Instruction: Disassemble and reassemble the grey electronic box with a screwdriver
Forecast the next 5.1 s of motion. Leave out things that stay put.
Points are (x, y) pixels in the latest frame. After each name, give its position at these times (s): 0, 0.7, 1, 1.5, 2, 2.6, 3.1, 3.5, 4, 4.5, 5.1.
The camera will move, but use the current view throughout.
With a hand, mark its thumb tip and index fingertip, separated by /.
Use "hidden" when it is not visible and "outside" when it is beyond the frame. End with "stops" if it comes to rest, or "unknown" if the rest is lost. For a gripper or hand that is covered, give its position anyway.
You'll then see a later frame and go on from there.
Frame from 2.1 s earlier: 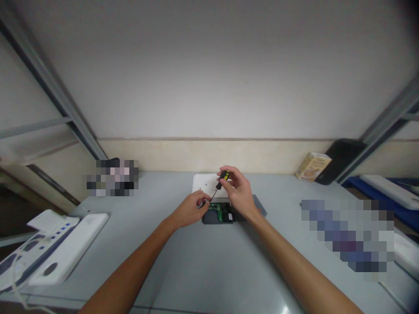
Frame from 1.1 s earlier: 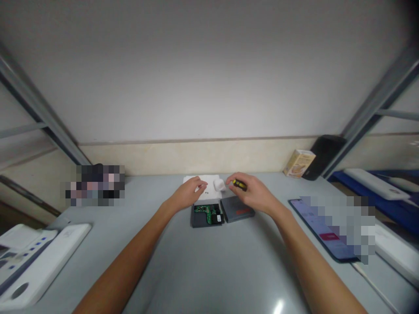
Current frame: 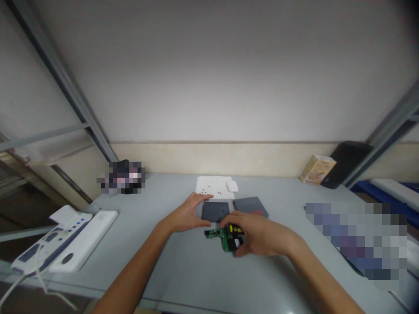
black and yellow screwdriver: (236, 230) (247, 209) (246, 208) (246, 208) (246, 208) (234, 229) (231, 232) (231, 231) (232, 230) stops
left hand: (211, 226)/(214, 197) (217, 231)/(224, 210) (218, 223)/(223, 207) (213, 217)/(219, 206) (215, 221)/(219, 206) (216, 223)/(219, 207) (215, 223)/(219, 207) (215, 221)/(218, 204) (212, 216)/(215, 201) (213, 222)/(216, 203) (212, 224)/(215, 202)
right hand: (241, 258)/(221, 230) (244, 221)/(233, 203) (243, 220)/(232, 204) (243, 221)/(232, 204) (244, 220)/(232, 204) (236, 257)/(222, 234) (235, 265)/(220, 235) (237, 268)/(219, 236) (238, 264)/(220, 234) (240, 265)/(220, 234) (238, 259)/(221, 229)

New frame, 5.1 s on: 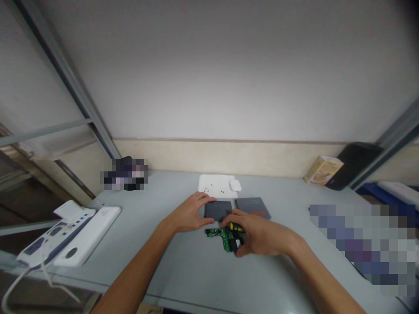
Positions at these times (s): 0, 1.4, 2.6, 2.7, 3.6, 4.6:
black and yellow screwdriver: (237, 229) (240, 209) (238, 211) (238, 210) (238, 211) (256, 190)
green circuit board: (227, 237) (224, 211) stops
left hand: (215, 224)/(218, 201) (214, 223)/(218, 199) (215, 224)/(217, 200) (214, 224)/(217, 199) (209, 204)/(211, 201) (207, 204)/(211, 201)
right hand: (241, 259)/(224, 229) (233, 220)/(227, 203) (233, 222)/(227, 208) (233, 223)/(227, 209) (233, 224)/(227, 210) (249, 189)/(245, 178)

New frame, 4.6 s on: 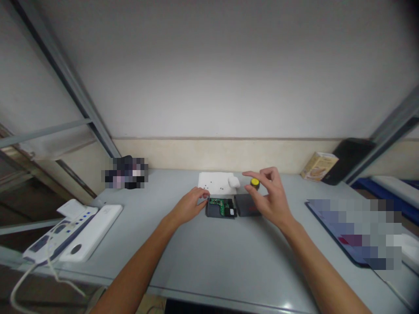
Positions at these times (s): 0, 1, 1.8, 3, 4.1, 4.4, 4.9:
black and yellow screwdriver: (254, 186) (237, 185) (234, 187) (235, 188) (246, 186) (245, 188) (243, 190)
left hand: (207, 200)/(211, 198) (202, 200)/(212, 197) (211, 199)/(213, 199) (212, 200)/(214, 201) (220, 211)/(224, 197) (226, 218)/(228, 199) (227, 218)/(230, 200)
right hand: (247, 184)/(244, 174) (237, 188)/(233, 181) (240, 183)/(237, 180) (240, 184)/(237, 181) (250, 177)/(247, 176) (248, 178)/(245, 178) (243, 181)/(241, 182)

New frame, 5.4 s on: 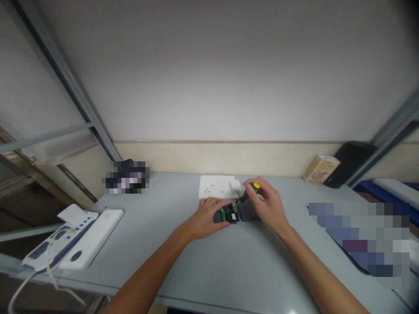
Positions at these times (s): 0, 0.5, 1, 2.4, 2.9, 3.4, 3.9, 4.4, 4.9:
black and yellow screwdriver: (246, 195) (245, 196) (244, 196) (237, 192) (241, 191) (242, 193) (245, 195) (243, 196) (241, 195)
left hand: (230, 225)/(233, 205) (228, 226)/(233, 205) (230, 225)/(234, 207) (232, 226)/(231, 215) stops
right hand: (246, 186)/(244, 187) (244, 188)/(242, 188) (244, 188)/(241, 189) (235, 182)/(229, 183) (248, 178)/(241, 181) (249, 178)/(243, 183) (250, 178)/(245, 184) (241, 182)/(243, 187) (241, 183)/(243, 187)

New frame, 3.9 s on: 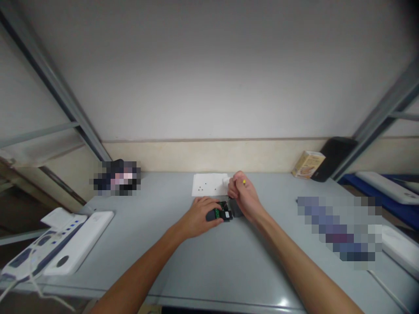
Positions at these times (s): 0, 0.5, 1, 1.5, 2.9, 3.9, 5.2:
right hand: (240, 174)/(235, 181) (232, 178)/(234, 183) (231, 179)/(234, 183) (235, 175)/(229, 181) (237, 174)/(226, 177) (238, 173)/(233, 179) (238, 173)/(230, 179)

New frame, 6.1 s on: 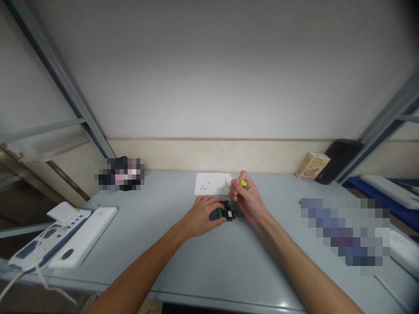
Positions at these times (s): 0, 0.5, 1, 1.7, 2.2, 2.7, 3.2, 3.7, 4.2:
right hand: (235, 179)/(240, 186) (235, 181)/(236, 183) (243, 172)/(236, 178) (243, 171)/(235, 175) (247, 170)/(236, 173) (241, 174)/(242, 181) stops

